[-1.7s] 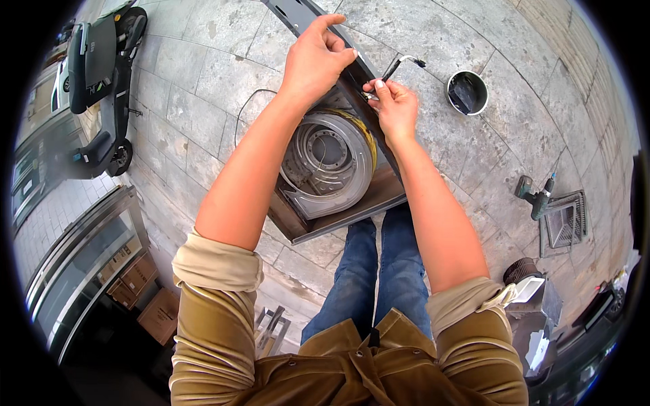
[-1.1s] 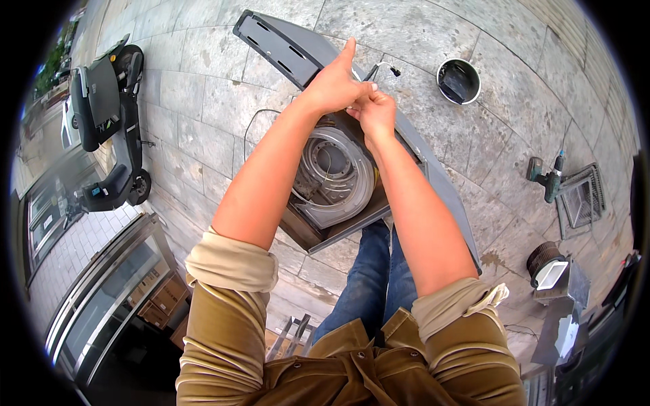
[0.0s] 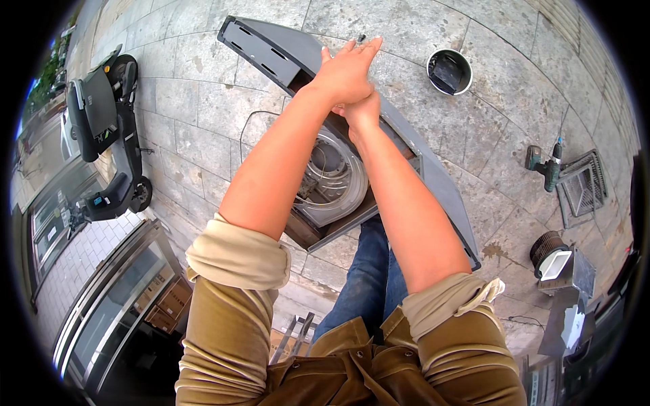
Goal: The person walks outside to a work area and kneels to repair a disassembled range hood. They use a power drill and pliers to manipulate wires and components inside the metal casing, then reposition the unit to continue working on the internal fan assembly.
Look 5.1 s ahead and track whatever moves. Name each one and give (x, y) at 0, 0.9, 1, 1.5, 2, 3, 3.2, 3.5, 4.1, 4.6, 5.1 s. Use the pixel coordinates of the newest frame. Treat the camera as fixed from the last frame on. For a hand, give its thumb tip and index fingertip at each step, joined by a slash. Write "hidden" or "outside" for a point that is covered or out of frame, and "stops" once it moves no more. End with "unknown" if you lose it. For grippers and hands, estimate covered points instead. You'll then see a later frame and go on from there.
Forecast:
black-sleeved white cable with black connector: (361, 40) (369, 62) (369, 64) (374, 62) (370, 56) (344, 63) (352, 70) (355, 71) (341, 67) (342, 53) (358, 53)
red and black wire pair with red connector: hidden hidden hidden hidden hidden (365, 144) (365, 144) (358, 134) (309, 53) (353, 40) (375, 30)
black wire sleeve: hidden hidden hidden hidden hidden (352, 134) (352, 134) (350, 135) (311, 49) (349, 42) (376, 28)
left hand: (366, 68)/(377, 39) (362, 65)/(371, 32) (362, 60)/(371, 28) (362, 68)/(362, 33) (359, 57)/(361, 28) (363, 163)/(361, 154) (386, 172)/(383, 160) (388, 166)/(380, 162) (303, 27)/(319, 48) (339, 1)/(345, 17) (362, 28)/outside
right hand: (344, 81)/(338, 91) (339, 83)/(333, 90) (342, 85)/(337, 91) (344, 81)/(337, 89) (339, 81)/(333, 87) (333, 72)/(329, 75) (336, 82)/(332, 84) (341, 82)/(340, 82) (329, 78)/(326, 72) (329, 58)/(325, 63) (330, 62)/(326, 68)

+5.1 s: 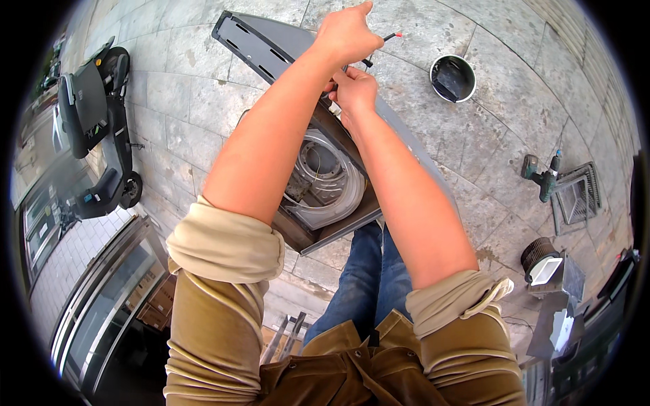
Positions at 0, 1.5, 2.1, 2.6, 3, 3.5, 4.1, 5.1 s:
red and black wire pair with red connector: (384, 40) (382, 50) (310, 50) (379, 38) (373, 39) (370, 40) (386, 27) (359, 45)
black wire sleeve: (386, 39) (383, 50) (382, 42) (382, 36) (370, 41) (366, 43) hidden (356, 48)
left hand: (370, 37)/(363, 5) (367, 32)/(363, 16) (374, 51)/(372, 16) (375, 46)/(364, 43) (359, 52)/(350, 58) (356, 54)/(349, 53) (380, 33)/outside (345, 51)/(337, 36)

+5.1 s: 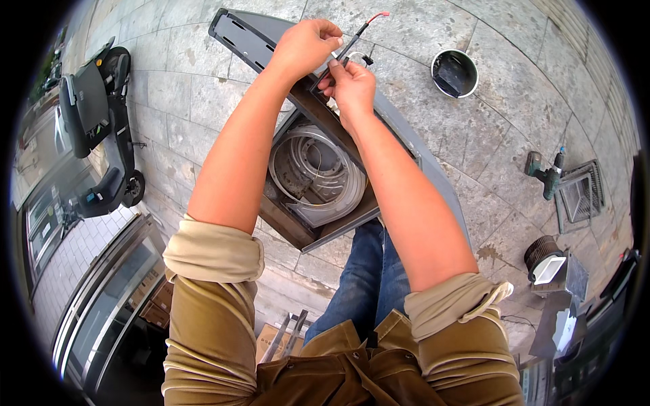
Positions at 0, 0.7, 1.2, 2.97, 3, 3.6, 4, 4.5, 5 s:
black-sleeved white cable with black connector: (349, 58) (345, 56) (351, 58) (352, 61) (352, 62) (356, 62) (361, 61) (369, 61) (364, 58)
red and black wire pair with red connector: (354, 40) (323, 38) (342, 29) (351, 31) (360, 36) (338, 33) (338, 20) (369, 44) (328, 23)
black wire sleeve: (351, 43) (332, 30) hidden hidden hidden hidden hidden hidden hidden
left hand: (341, 46)/(333, 32) (289, 27)/(287, 32) outside (319, 44)/(311, 40) (317, 42)/(309, 37) (330, 51)/(322, 50) (326, 36)/(328, 41) (302, 81)/(306, 50) (313, 85)/(313, 52)

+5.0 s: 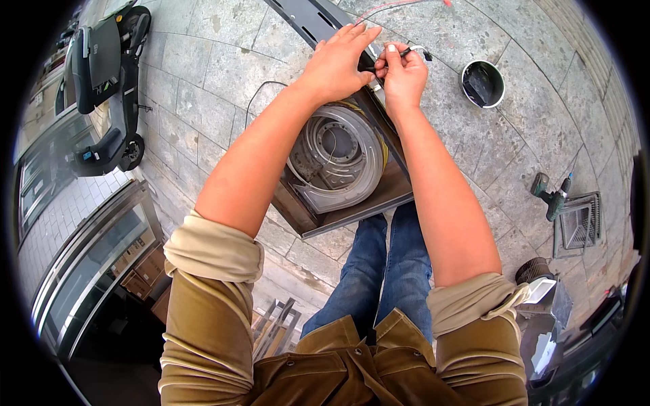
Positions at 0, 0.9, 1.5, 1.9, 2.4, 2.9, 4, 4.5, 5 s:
black-sleeved white cable with black connector: (407, 51) (427, 77) (419, 28) (419, 28) hidden hidden hidden hidden hidden
red and black wire pair with red connector: (391, 7) (419, 40) stops
left hand: (367, 61)/(376, 29) (302, 213)/(303, 201) (305, 278)/(305, 272) (310, 320)/(310, 315) (370, 338)/(371, 334) (395, 362)/(398, 360) (370, 335)/(371, 335) (371, 313)/(370, 315) (374, 308)/(375, 313)
right hand: (389, 45)/(385, 47) (419, 85)/(419, 77) (509, 210)/(526, 198) (522, 246)/(539, 228) (524, 266)/(540, 242) (418, 294)/(419, 269) (363, 299)/(361, 287) (383, 296)/(385, 286) (383, 299)/(385, 292)

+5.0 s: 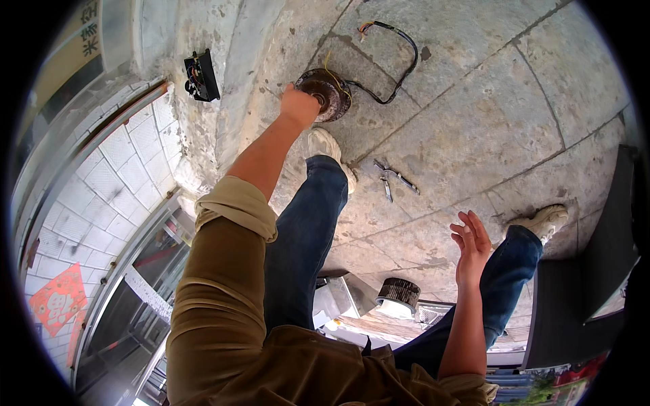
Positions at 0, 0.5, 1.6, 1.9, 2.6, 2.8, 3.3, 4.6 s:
rusty round fan motor with cable: (324, 95) (452, 222) hidden hidden hidden hidden hidden hidden
left hand: (318, 108)/(303, 113) (438, 241)/(402, 246) unknown
right hand: (466, 227)/(469, 212) (450, 275)/(487, 231) unknown

